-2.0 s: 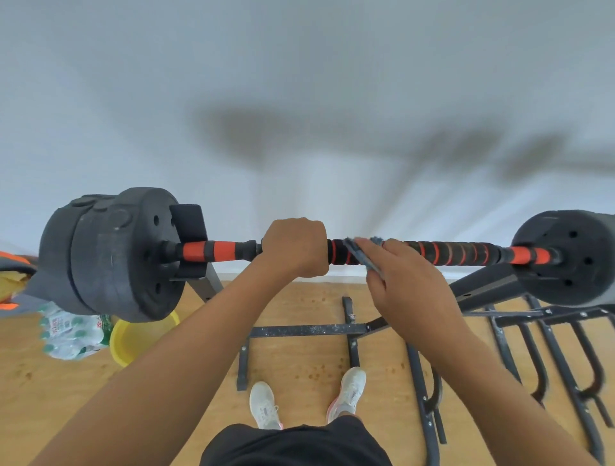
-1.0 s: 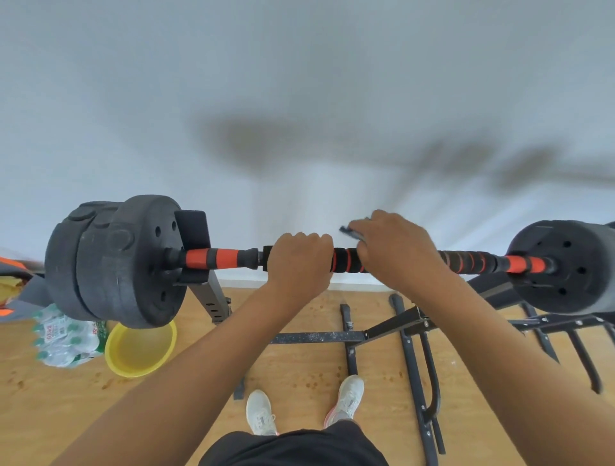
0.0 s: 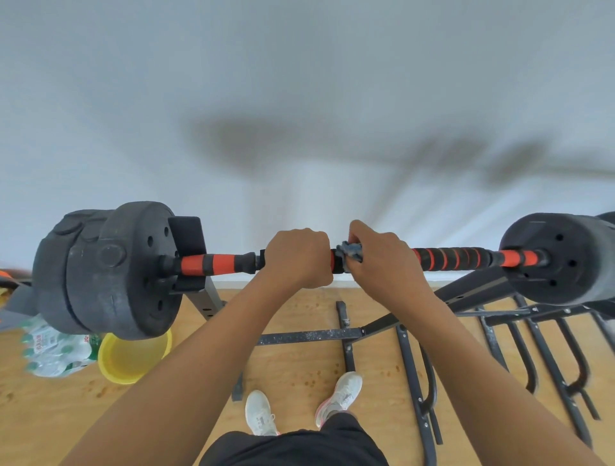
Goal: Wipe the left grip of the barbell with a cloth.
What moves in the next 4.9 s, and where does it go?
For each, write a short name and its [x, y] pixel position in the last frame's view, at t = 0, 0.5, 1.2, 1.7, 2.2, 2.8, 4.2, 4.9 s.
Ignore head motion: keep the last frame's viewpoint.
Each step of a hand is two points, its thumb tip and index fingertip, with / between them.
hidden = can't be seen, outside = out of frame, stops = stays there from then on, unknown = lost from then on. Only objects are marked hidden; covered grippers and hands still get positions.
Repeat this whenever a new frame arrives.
blue-grey cleaning cloth: [351, 251] [353, 250] [349, 250] [344, 245] [342, 248] [348, 248] [367, 231] [375, 239]
black and red barbell: [363, 260] [371, 266] [374, 270] [372, 270] [368, 271] [373, 272] [372, 264] [370, 265]
left hand: [319, 261]/[313, 260] [324, 266]/[317, 251] [333, 274]/[323, 248] [313, 265]/[312, 271] [327, 276]/[309, 268] [322, 266]/[315, 270] [324, 261]/[324, 259] [327, 268]/[328, 262]
right hand: [347, 248]/[355, 245] [346, 254]/[356, 249] [343, 253]/[357, 252] [353, 247]/[352, 246] [349, 251]/[352, 251] [352, 256]/[359, 253] [372, 234]/[366, 237] [378, 242]/[370, 237]

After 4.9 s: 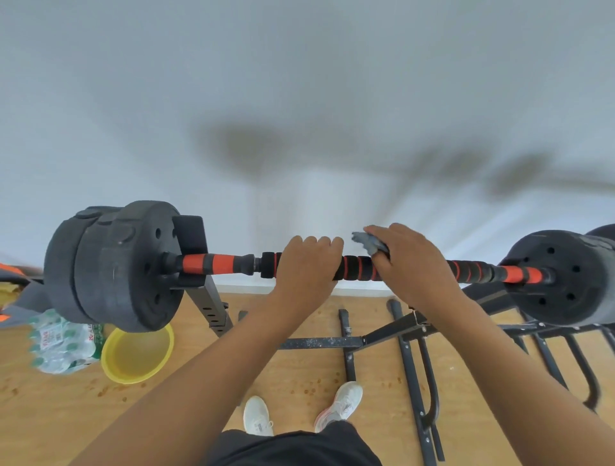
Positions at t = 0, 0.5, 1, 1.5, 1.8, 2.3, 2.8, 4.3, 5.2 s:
blue-grey cleaning cloth: [370, 242] [357, 263] [356, 257] [367, 288] [355, 239] [364, 280] [352, 259] [376, 287] [399, 296]
black and red barbell: [365, 268] [364, 269] [364, 264] [362, 262] [362, 264] [362, 263] [362, 264] [375, 263] [387, 265]
left hand: [324, 270]/[325, 264] [336, 290]/[323, 283] [321, 265]/[325, 267] [327, 275]/[323, 268] [328, 266]/[326, 260] [336, 283]/[324, 277] [329, 257]/[327, 260] [350, 284]/[335, 264] [386, 284]/[375, 281]
right hand: [372, 246]/[366, 240] [365, 274]/[354, 243] [365, 257]/[358, 258] [374, 293]/[355, 270] [362, 243]/[353, 249] [373, 294]/[359, 256] [362, 268]/[350, 244] [382, 283]/[374, 258] [436, 297]/[419, 284]

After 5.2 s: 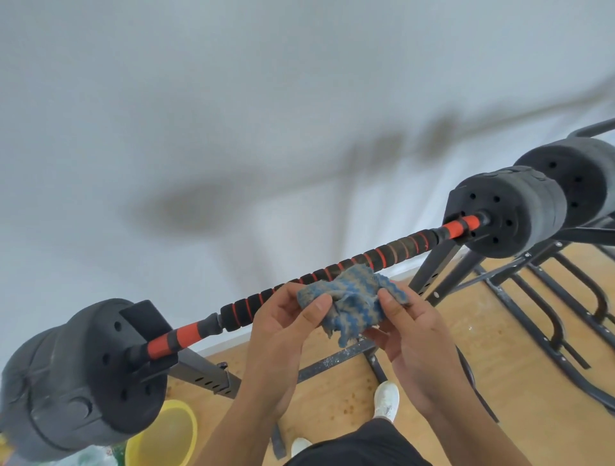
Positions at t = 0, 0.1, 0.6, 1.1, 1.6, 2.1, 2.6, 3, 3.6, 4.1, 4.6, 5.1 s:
blue-grey cleaning cloth: [352, 301] [346, 304] [349, 327] [354, 311] [338, 345] [338, 342] [359, 342] [355, 286] [314, 265] [325, 283] [324, 262] [337, 273]
black and red barbell: [346, 270] [346, 270] [346, 270] [346, 270] [346, 270] [346, 270] [346, 270] [346, 270] [326, 283] [326, 278] stops
left hand: [330, 298]/[325, 296] [333, 302]/[321, 302] [349, 338]/[340, 324] [347, 334]/[339, 327] [313, 319]/[330, 303] [305, 299]/[328, 300] [332, 315]/[335, 314] [321, 289]/[321, 284] [285, 305]/[289, 300] [306, 304]/[293, 298] [284, 298]/[291, 298] [324, 296]/[294, 285]
right hand: [385, 288]/[370, 281] [385, 288]/[364, 283] [380, 287]/[376, 282] [389, 252]/[383, 247] [356, 397]/[345, 384] [337, 329]/[337, 318] [328, 315]/[330, 320] [328, 288]/[330, 289] [313, 269]/[328, 271] [329, 286]/[316, 277] [327, 263]/[331, 273] [337, 276]/[339, 287]

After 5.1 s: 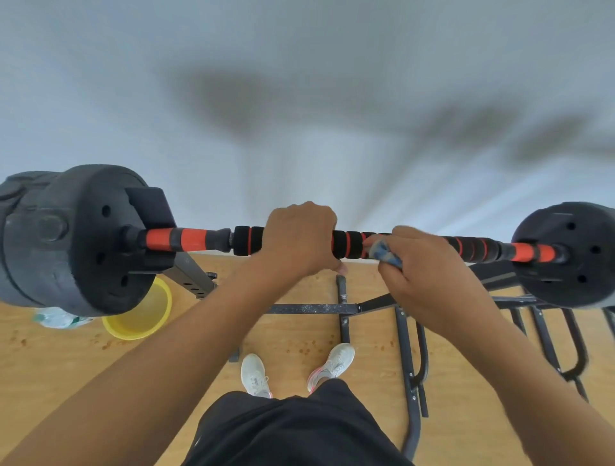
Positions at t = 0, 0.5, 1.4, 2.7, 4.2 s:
blue-grey cleaning cloth: [383, 254] [363, 251] [364, 258] [357, 241] [350, 220]
left hand: [347, 264]/[320, 239] [337, 267]/[320, 253] [342, 275]/[318, 262] [316, 245]/[317, 248] [329, 251]/[312, 243]
right hand: [380, 255]/[381, 271] [367, 255]/[358, 232] [368, 267]/[361, 222] [365, 246]/[351, 225] [367, 232]/[350, 235]

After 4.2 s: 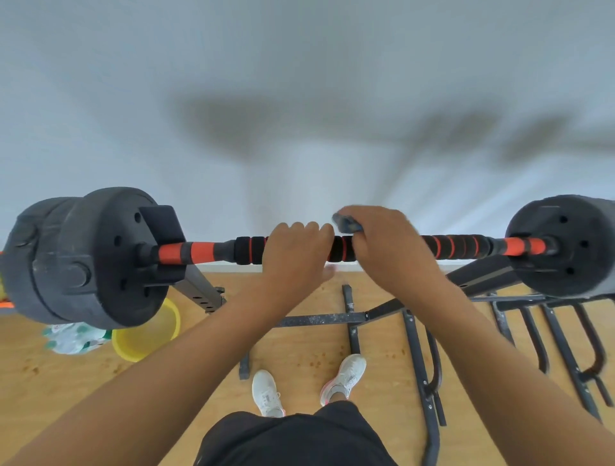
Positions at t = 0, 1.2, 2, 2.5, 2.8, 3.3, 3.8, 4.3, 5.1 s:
blue-grey cleaning cloth: [347, 224] [356, 285] [384, 203] [381, 240] [384, 251] [378, 239] [386, 265] [366, 251] [368, 228]
black and red barbell: [356, 249] [376, 247] [359, 247] [356, 248] [356, 245] [356, 247] [360, 245] [358, 249] [352, 248]
left hand: [330, 256]/[314, 248] [334, 274]/[310, 267] [357, 254]/[331, 247] [339, 245]/[336, 249] [352, 260]/[336, 254] [338, 245]/[343, 252] [369, 268]/[344, 254] [331, 244]/[335, 253] [336, 246]/[338, 249]
right hand: [364, 234]/[348, 237] [372, 290]/[351, 255] [400, 206]/[382, 197] [389, 242]/[384, 255] [402, 261]/[374, 250] [383, 239]/[386, 256] [406, 281]/[378, 242] [378, 259]/[368, 250] [390, 233]/[366, 231]

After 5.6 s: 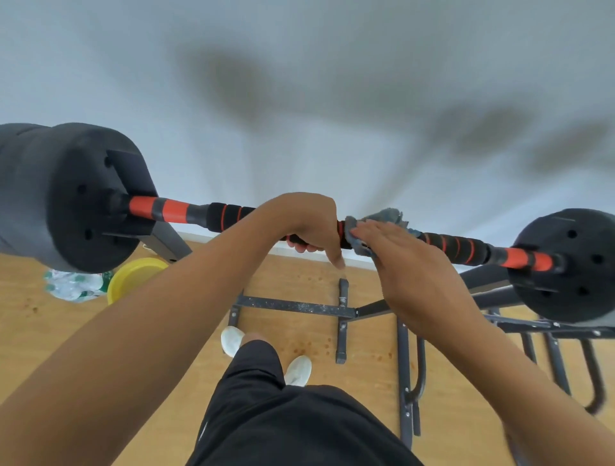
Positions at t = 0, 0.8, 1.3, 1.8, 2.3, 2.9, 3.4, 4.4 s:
blue-grey cleaning cloth: [377, 228] [381, 225] [355, 227] [378, 223] [346, 227] [374, 234] [444, 238] [382, 206]
black and red barbell: [338, 233] [342, 235] [344, 235] [347, 234] [340, 234] [338, 231] [351, 238] [348, 246]
left hand: [343, 265]/[315, 250] [331, 260]/[313, 245] [320, 229]/[317, 232] [348, 268]/[318, 253] [310, 228]/[312, 234] [331, 254]/[311, 243] [362, 247]/[347, 232] [345, 258]/[341, 235]
right hand: [381, 261]/[356, 226] [386, 270]/[368, 233] [370, 232]/[357, 234] [384, 269]/[360, 219] [364, 240]/[343, 233] [389, 269]/[362, 245] [421, 228]/[433, 205] [378, 202]/[388, 201]

